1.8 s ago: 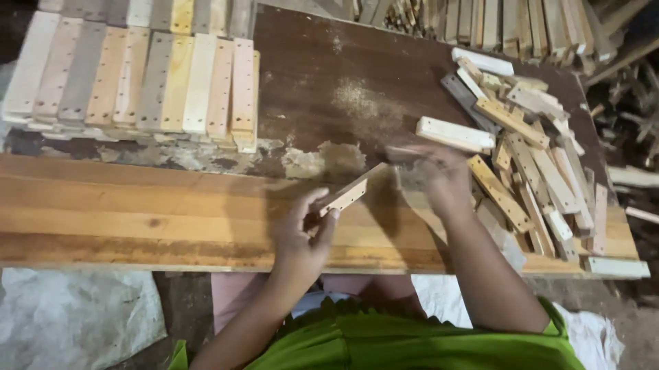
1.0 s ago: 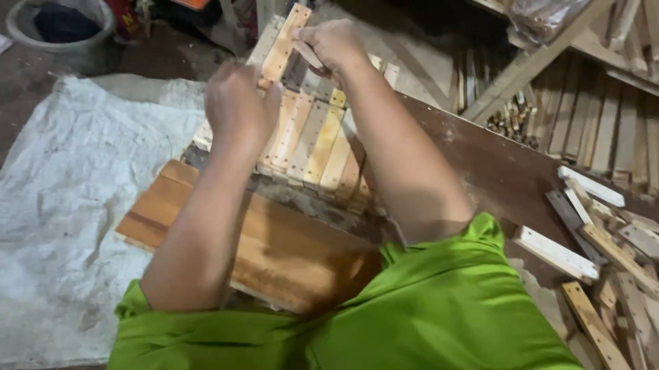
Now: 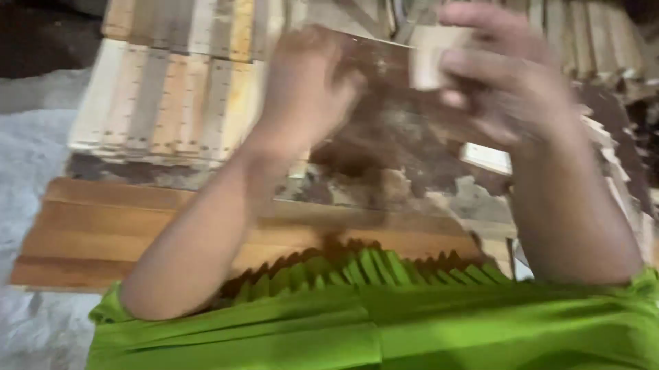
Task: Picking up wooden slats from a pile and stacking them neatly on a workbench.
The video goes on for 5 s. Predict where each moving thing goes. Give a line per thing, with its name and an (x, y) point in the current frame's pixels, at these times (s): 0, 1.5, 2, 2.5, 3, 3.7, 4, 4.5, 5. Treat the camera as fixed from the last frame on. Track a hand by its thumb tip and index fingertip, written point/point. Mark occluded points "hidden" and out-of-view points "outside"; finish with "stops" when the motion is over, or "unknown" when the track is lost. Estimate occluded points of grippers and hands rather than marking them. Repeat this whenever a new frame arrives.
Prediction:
cream-white wooden slat with holes: (488, 158) (418, 241) (424, 235) (427, 238) (415, 238) (421, 233) (413, 233) (414, 248) (422, 243)
small sanding block: (440, 58) hidden hidden hidden hidden hidden (422, 203) (429, 200) (436, 198)
left hand: (355, 82)/(347, 60) (413, 270)/(386, 232) (400, 266)/(378, 225) (393, 262)/(382, 227) (408, 268)/(382, 228) (394, 270)/(380, 229) (405, 265)/(383, 242) (405, 268)/(397, 264) (408, 269)/(403, 265)
right hand: (445, 60)/(447, 21) (436, 250)/(426, 216) (389, 277)/(390, 236) (393, 283)/(392, 243) (437, 248)/(422, 219) (383, 287)/(384, 241) (434, 221)/(426, 192) (454, 228)/(421, 203) (453, 224)/(430, 197)

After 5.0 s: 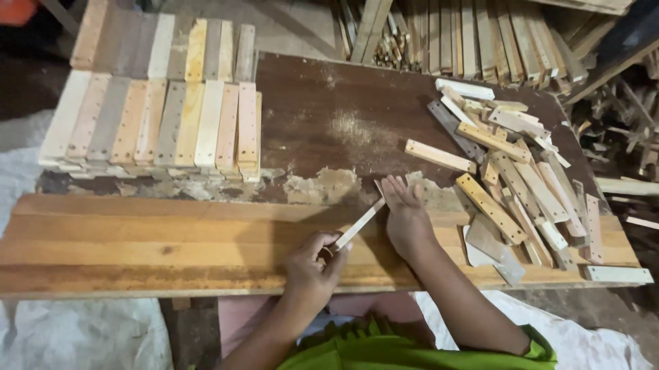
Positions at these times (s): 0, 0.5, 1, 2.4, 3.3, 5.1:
cream-white wooden slat with holes: (359, 223) (356, 220) (357, 225) (352, 219) (356, 224) (108, 24)
small sanding block: (383, 189) (383, 195) (383, 201) (375, 190) (377, 192) (143, 39)
left hand: (347, 246)/(343, 244) (342, 246)/(339, 243) (347, 244)/(337, 226) (345, 244)/(333, 239) (345, 246)/(340, 239) (86, 48)/(88, 42)
right hand: (400, 211)/(378, 190) (368, 238)/(360, 198) (398, 225)/(382, 197) (393, 210)/(376, 186) (387, 195)/(373, 195) outside

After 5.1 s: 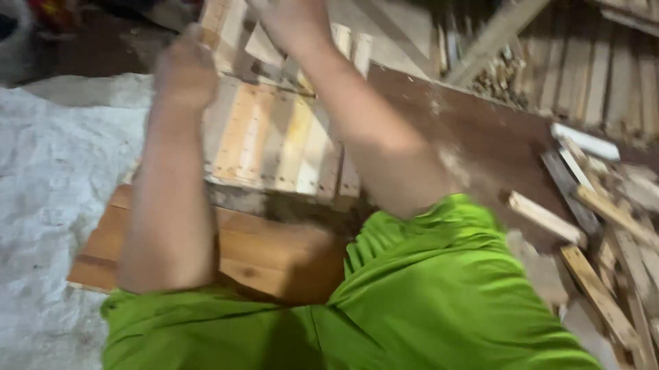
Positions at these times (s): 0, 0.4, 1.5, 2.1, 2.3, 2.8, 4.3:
cream-white wooden slat with holes: (234, 25) (229, 63) stops
pale peach wooden slat with holes: (546, 219) (546, 219) (451, 285) (438, 286) (441, 285) (439, 282) (434, 275)
small sanding block: (265, 45) (524, 131) (501, 302) (477, 265) (441, 313) (474, 263) (471, 253)
left hand: (203, 44)/(205, 36) (430, 122)/(435, 99) (462, 339)/(454, 304) (449, 336)/(433, 304) (439, 335)/(437, 300) (442, 335)/(432, 298) (434, 315)/(425, 289)
right hand: outside (525, 103)/(526, 89) (493, 296)/(501, 283) (489, 294)/(472, 269) (470, 333)/(451, 305) (481, 299)/(467, 272) (485, 276)/(472, 248)

